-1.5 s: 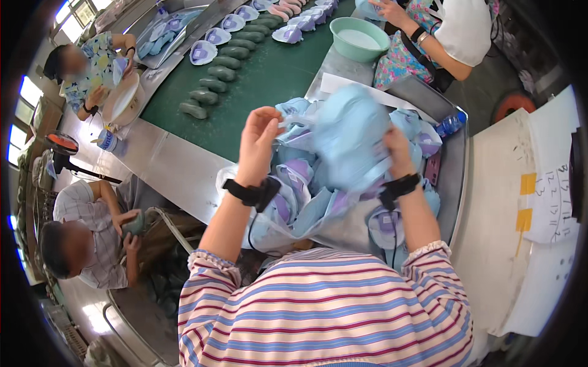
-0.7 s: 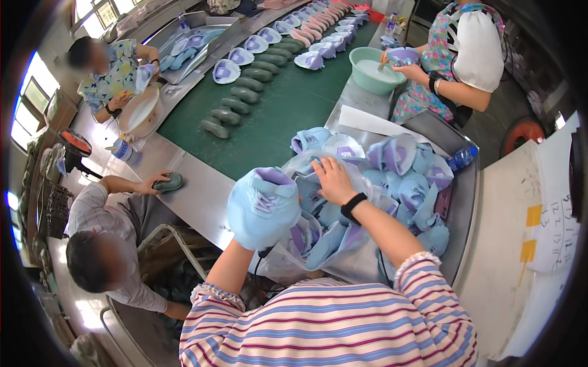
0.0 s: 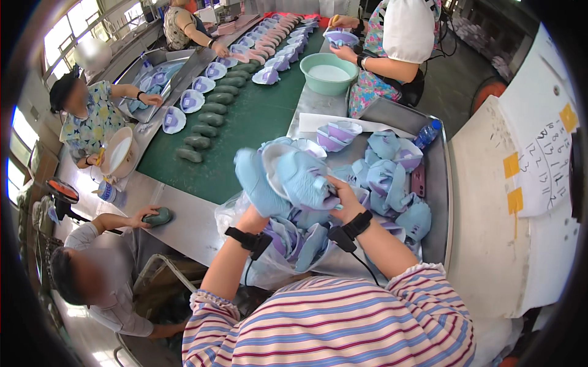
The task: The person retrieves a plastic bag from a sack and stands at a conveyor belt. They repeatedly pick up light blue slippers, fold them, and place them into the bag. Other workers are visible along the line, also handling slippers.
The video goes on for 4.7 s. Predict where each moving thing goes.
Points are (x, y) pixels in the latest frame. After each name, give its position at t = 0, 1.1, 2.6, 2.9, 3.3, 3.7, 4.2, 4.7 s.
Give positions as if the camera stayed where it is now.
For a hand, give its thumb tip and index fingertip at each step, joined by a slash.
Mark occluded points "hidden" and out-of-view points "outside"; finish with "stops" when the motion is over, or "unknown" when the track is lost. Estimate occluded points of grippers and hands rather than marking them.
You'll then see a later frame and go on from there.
clear plastic bag: (280, 234) (280, 234) (280, 234) (280, 234) (280, 234) (280, 234) (285, 225) (285, 221)
light blue shoe upper: (260, 182) (258, 191) (298, 167) (260, 157) (258, 193) (159, 142) (147, 146) (147, 146)
stack of light blue shoe uppers: (303, 179) (284, 201) (317, 202) (384, 151) (394, 149) stops
left hand: (275, 200)/(276, 188) (247, 199)/(264, 189) (285, 183)/(285, 172) (249, 173)/(252, 156) (233, 189)/(239, 179) (190, 155)/(189, 148) (268, 231)/(265, 215) (255, 199)/(250, 188)
right hand: (329, 177)/(320, 175) (317, 225)/(316, 225) (351, 175)/(342, 170) (405, 146)/(401, 145) (322, 205)/(318, 200) (311, 222)/(306, 215) (313, 214)/(312, 210) (293, 221)/(285, 209)

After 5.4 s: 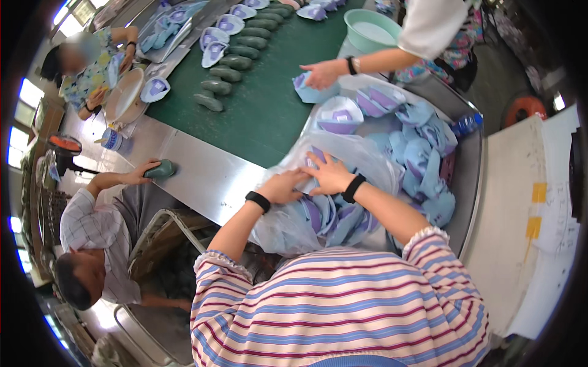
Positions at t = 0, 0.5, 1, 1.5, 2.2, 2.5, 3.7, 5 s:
light blue shoe upper: hidden (325, 158) (376, 159) (369, 195) (341, 218) (326, 187) (422, 106) (336, 63)
light blue shoe upper: hidden hidden (334, 168) (342, 156) (315, 169) (295, 158) (323, 182) (314, 146)
left hand: (298, 196)/(305, 179) (290, 200)/(289, 179) (313, 172)/(303, 154) (327, 168)/(324, 151) (298, 189)/(286, 169) (287, 198)/(279, 180) (286, 169)/(279, 155) (296, 153)/(288, 137)
right hand: (315, 188)/(306, 163) (330, 150)/(327, 150) (397, 146)/(387, 144) (390, 166)/(374, 164) (368, 182)/(351, 183) (363, 156)/(347, 160) (438, 102)/(434, 106) (354, 136)/(347, 134)

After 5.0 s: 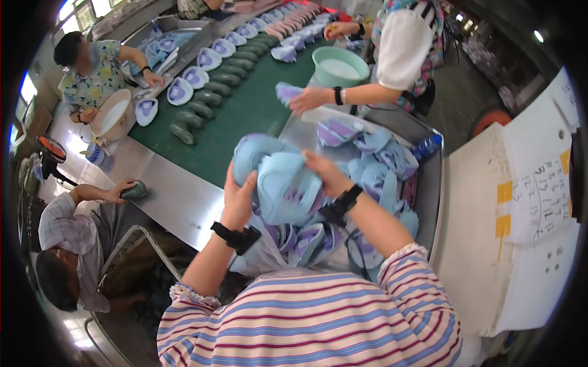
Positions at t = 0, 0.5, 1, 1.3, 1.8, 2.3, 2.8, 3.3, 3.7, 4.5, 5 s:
clear plastic bag: (289, 229) (289, 229) (289, 229) (289, 229) (289, 229) (289, 229) (289, 229) (289, 229) (289, 229) (284, 221) (295, 216)
light blue shoe upper: (257, 154) (307, 146) (254, 126) (284, 133) (299, 160) (284, 187) (251, 208) (154, 117) (147, 124) stops
stack of light blue shoe uppers: (289, 188) (314, 194) (393, 162) (376, 176) (346, 190) (327, 199) (285, 184) (145, 99) (150, 110) stops
light blue shoe upper: hidden hidden hidden hidden hidden hidden hidden hidden hidden (238, 238) (249, 211)
left hand: (251, 170)/(246, 158) (280, 177)/(280, 150) (241, 140)/(245, 141) (264, 140)/(271, 138) (293, 152)/(300, 152) (283, 181)/(288, 169) (257, 180)/(265, 185) (142, 114)/(140, 119) (254, 214)/(262, 206) (234, 255)/(212, 238) (242, 242)/(240, 228)
right hand: (305, 158)/(299, 156) (321, 179)/(320, 165) (392, 173)/(375, 163) (381, 176)/(370, 166) (354, 182)/(348, 172) (321, 177)/(317, 168) (293, 157)/(294, 149) (429, 160)/(427, 160) (353, 208)/(348, 199) (265, 253)/(239, 232) (253, 214)/(255, 201)

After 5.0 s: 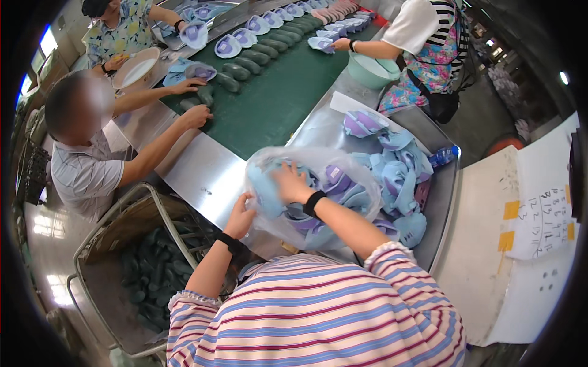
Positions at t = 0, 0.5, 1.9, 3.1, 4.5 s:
clear plastic bag: (312, 197) (298, 201) (298, 194) stops
light blue shoe upper: (268, 183) (277, 204) (257, 154) (250, 109) (205, 65)
light blue shoe upper: hidden hidden (315, 175) (315, 115) (315, 115)
left hand: (255, 214)/(255, 200) (219, 214)/(220, 210) (235, 158)/(235, 146) (235, 128)/(222, 113) (263, 147)/(268, 141)
right hand: (272, 187)/(276, 175) (283, 190)/(282, 186) (336, 175)/(328, 178) (286, 202)/(282, 177) (307, 203)/(300, 184)

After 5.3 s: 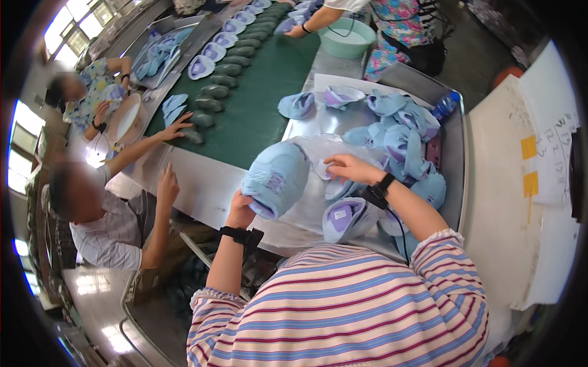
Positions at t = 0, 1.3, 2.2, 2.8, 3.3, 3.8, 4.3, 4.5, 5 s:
light blue shoe upper: (276, 179) (278, 138) (251, 128) (257, 130) (258, 118) (257, 121) (275, 107) (279, 95) (279, 95)
stack of light blue shoe uppers: hidden (325, 175) (316, 108) (309, 116) (293, 132) (317, 132) (318, 118) (311, 127) (203, 120)
left hand: (252, 199)/(263, 183) (280, 150)/(288, 153) (231, 136)/(234, 125) (238, 132)/(239, 124) (235, 124)/(240, 118) (241, 144)/(245, 124) (272, 118)/(280, 120) (279, 129)/(284, 125) (190, 126)/(190, 121)
right hand: (327, 172)/(322, 161) (359, 179)/(330, 162) (322, 101)/(319, 75) (318, 102)/(312, 86) (315, 130)/(307, 110) (342, 118)/(322, 123) (346, 105)/(330, 107) (333, 101)/(328, 101) (312, 129)/(309, 121)

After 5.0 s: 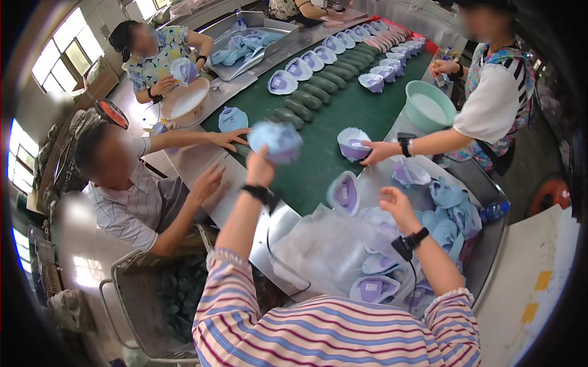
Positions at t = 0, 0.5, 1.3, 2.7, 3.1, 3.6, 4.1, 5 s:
clear plastic bag: (331, 252) (331, 252) (370, 252) (370, 294) stops
stack of light blue shoe uppers: (276, 142) (246, 120) stops
light blue shoe upper: hidden hidden (385, 245) (359, 246) (382, 214) (363, 206) (278, 170) (236, 140)
light blue shoe upper: hidden hidden hidden (377, 264) (374, 258) (429, 241) (386, 226) (403, 187)
left hand: (263, 146)/(263, 139) (339, 251)/(338, 244) (360, 244)/(375, 240) (351, 210)/(364, 199) (359, 227)/(362, 209) (334, 224)/(348, 204) (267, 163)/(266, 162) (367, 280)/(367, 262)
right hand: (381, 203)/(381, 193) (375, 259)/(371, 244) (412, 231)/(409, 224) (389, 262)/(383, 240) (410, 245)/(395, 230) (438, 240)/(426, 222) (413, 219)/(404, 208) (394, 277)/(393, 261)

